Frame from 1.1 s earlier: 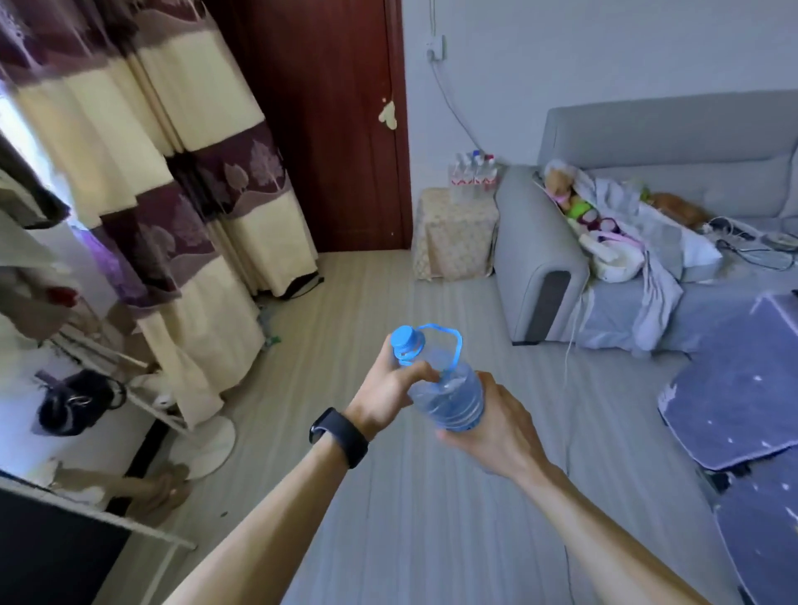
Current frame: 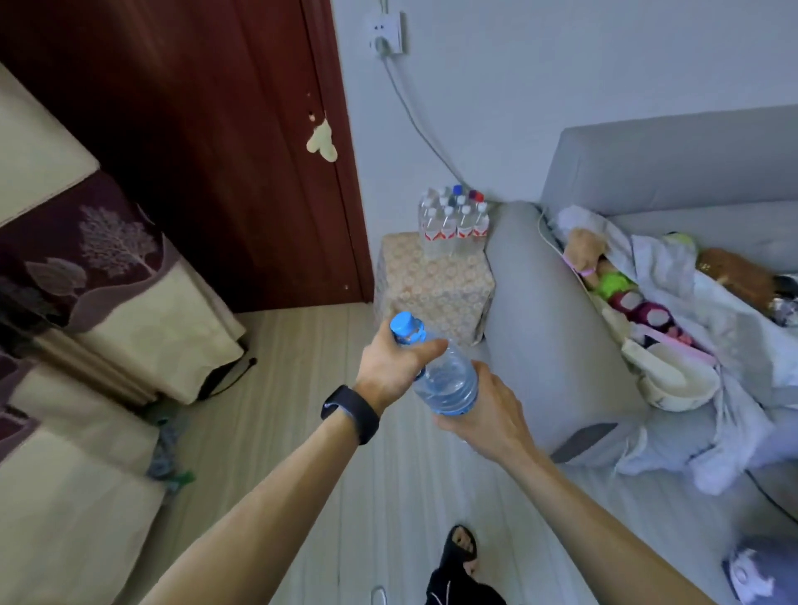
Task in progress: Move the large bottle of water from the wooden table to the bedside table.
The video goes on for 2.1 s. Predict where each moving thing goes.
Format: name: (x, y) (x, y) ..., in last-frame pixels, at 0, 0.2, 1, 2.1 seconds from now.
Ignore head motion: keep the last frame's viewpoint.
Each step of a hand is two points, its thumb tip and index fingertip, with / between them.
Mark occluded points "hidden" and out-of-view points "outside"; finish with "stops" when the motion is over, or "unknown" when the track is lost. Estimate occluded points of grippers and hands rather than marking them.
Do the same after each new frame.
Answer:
large clear water bottle with blue cap: (438, 369) (438, 298) (429, 194) (406, 188)
left hand: (445, 337)/(421, 332) (450, 271)/(423, 266) (432, 175)/(420, 174) (416, 184)/(402, 183)
right hand: (437, 414)/(459, 378) (438, 335)/(455, 306) (425, 217)/(435, 210) (437, 209)/(443, 196)

